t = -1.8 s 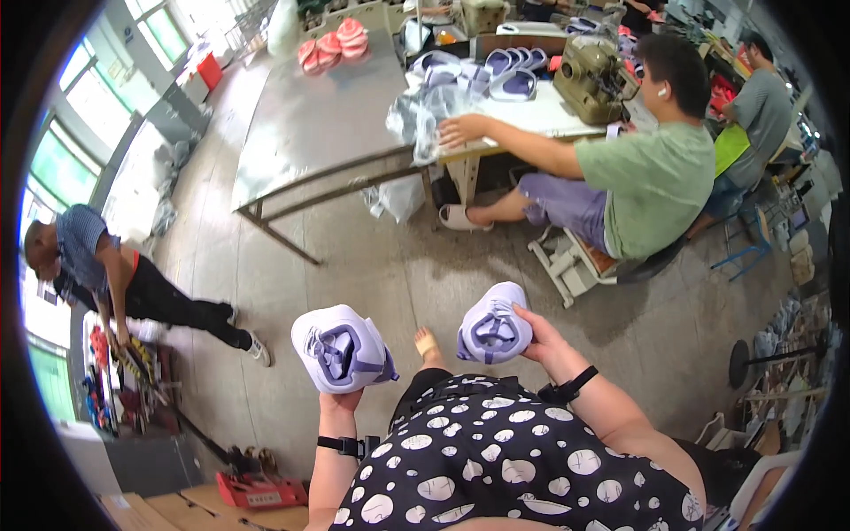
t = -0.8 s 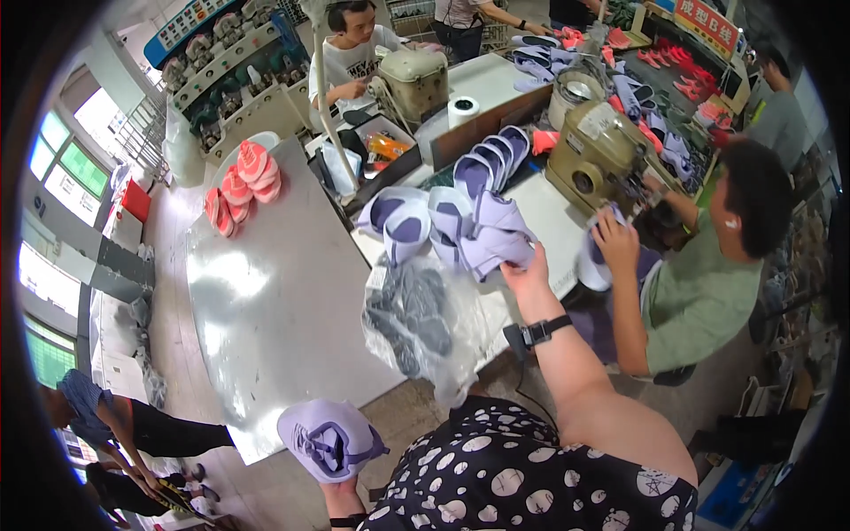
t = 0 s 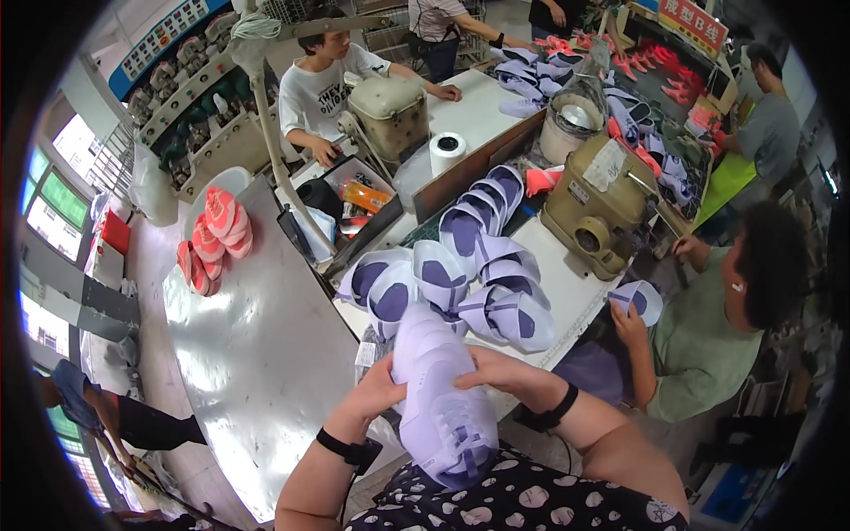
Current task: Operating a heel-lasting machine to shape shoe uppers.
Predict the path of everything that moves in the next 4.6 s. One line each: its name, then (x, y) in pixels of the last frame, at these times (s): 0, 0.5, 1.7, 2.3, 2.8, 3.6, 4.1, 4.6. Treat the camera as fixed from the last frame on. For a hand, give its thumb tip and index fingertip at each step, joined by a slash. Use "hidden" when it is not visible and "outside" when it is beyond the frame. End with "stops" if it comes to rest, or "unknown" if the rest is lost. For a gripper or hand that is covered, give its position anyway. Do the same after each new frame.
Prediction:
thick stack of lavender shoe uppers: (442, 396) (565, 164) (470, 111) (470, 111) hidden hidden hidden hidden
left hand: (427, 387)/(421, 353) (375, 383)/(343, 364) (384, 426)/(349, 401) (380, 420)/(355, 395) (487, 465)/(486, 442) outside unknown
right hand: (455, 387)/(432, 357) (585, 174)/(602, 166) (521, 146)/(530, 140) (479, 451)/(482, 446) outside unknown

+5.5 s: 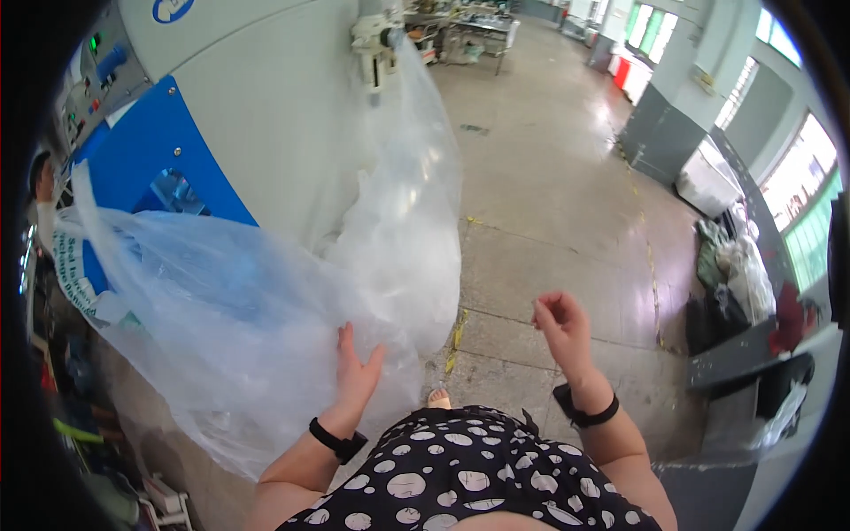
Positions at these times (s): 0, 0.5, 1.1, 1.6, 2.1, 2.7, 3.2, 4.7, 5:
filled white plastic bag: (398, 259) (398, 259) (388, 255) (378, 258) (379, 229) (402, 241) (413, 237) (527, 398) (535, 401)
left hand: (380, 351)/(346, 324) (372, 363)/(350, 362) (292, 344)/(269, 360) (279, 365)/(263, 367) (241, 323)/(226, 305) (256, 289)/(295, 275) (448, 181)/(457, 201) (609, 411)/(607, 400) (608, 395)/(614, 378)
right hand: (538, 305)/(539, 307) (436, 43)/(428, 45) (390, 52)/(395, 45) (400, 35)/(387, 31) outside (483, 17)/(474, 1) (481, 205)/(447, 186) (691, 403)/(691, 416) (633, 357)/(622, 356)

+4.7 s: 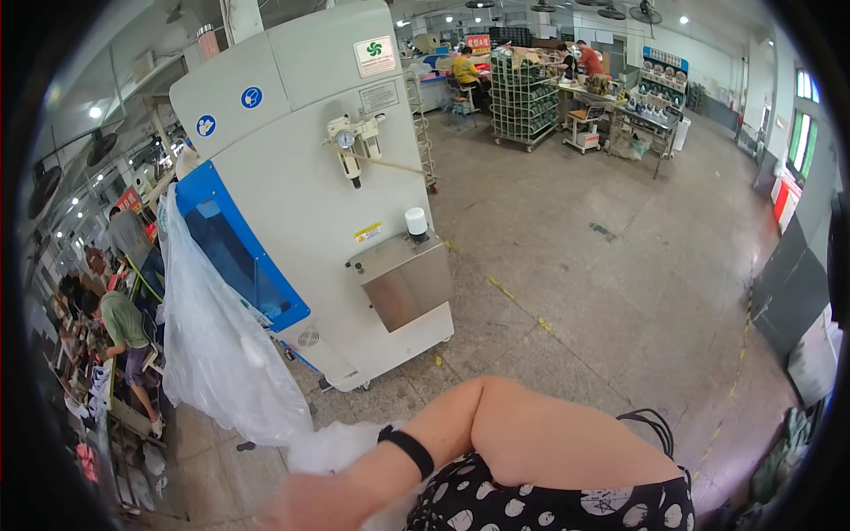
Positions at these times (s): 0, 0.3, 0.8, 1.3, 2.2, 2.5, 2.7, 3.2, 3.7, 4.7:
filled white plastic bag: (348, 458) (368, 466) (419, 367) (448, 349) (435, 365) (455, 372) (452, 370) (462, 353) (460, 356) (370, 429)
left hand: (296, 480)/(318, 484) (300, 468)/(333, 478) (372, 425)/(373, 424) (387, 406)/(389, 396) (378, 423)/(389, 439) (415, 448)/(423, 450) (396, 443)/(407, 444) (361, 404)/(361, 393) (423, 405)/(424, 384) (388, 457)/(377, 455)
right hand: outside/(267, 525) (342, 477)/(326, 459) (399, 433)/(403, 426) (376, 406)/(399, 414) (436, 274)/(429, 285) (455, 300)/(450, 306) (454, 295)/(448, 303) (396, 330)/(392, 345) (394, 379)/(381, 375) (381, 429)/(362, 438)

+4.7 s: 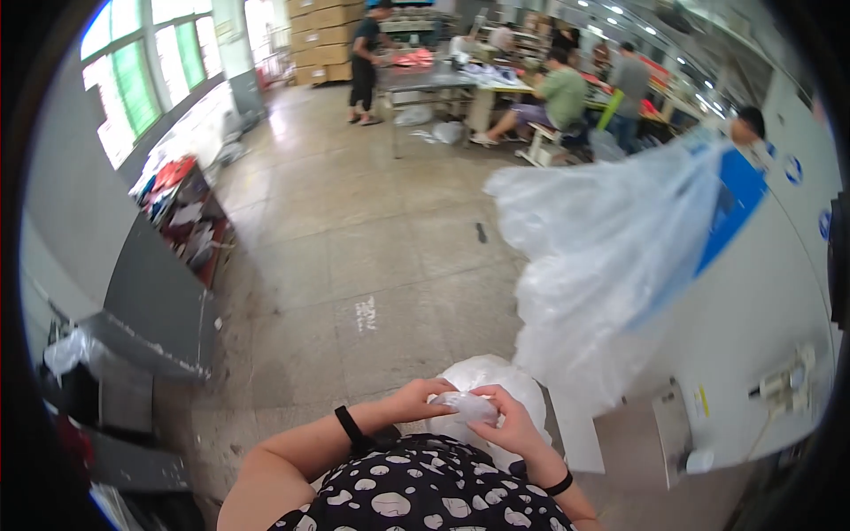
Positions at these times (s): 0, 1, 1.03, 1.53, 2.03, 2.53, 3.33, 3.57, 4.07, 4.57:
filled white plastic bag: (489, 405) (432, 295) (428, 287) (360, 193) (336, 152) (332, 147) (314, 105) (315, 105) (314, 95) (317, 85)
left hand: (451, 412)/(457, 399) (280, 221)/(280, 224) (281, 218)/(281, 221) (248, 256)/(247, 263) (244, 175)/(242, 179) (251, 149)/(249, 151) (261, 110)/(261, 112) (277, 93)/(276, 95) (258, 107)/(257, 109) (275, 83)/(275, 85)
right hand: (486, 421)/(480, 398) (436, 284)/(436, 287) (431, 277)/(432, 282) (375, 191)/(379, 196) (344, 153)/(346, 155) (333, 143)/(338, 146) (318, 104)/(318, 106) (318, 106)/(318, 106) (318, 91)/(319, 93) (319, 83)/(321, 85)

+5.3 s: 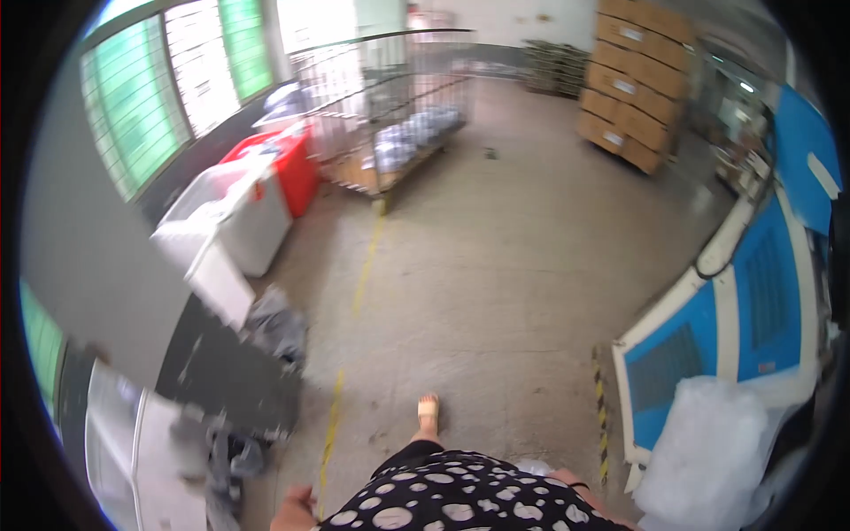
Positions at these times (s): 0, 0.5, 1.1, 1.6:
filled white plastic bag: (534, 469) (564, 357) (568, 263) (595, 243)
left hand: (320, 494)/(314, 491) (409, 258)/(408, 262) (460, 209)/(453, 212) (503, 169)/(500, 170)
right hand: (547, 478)/(549, 481) (567, 382)/(567, 388) (575, 265)/(574, 272) (588, 248)/(588, 253)

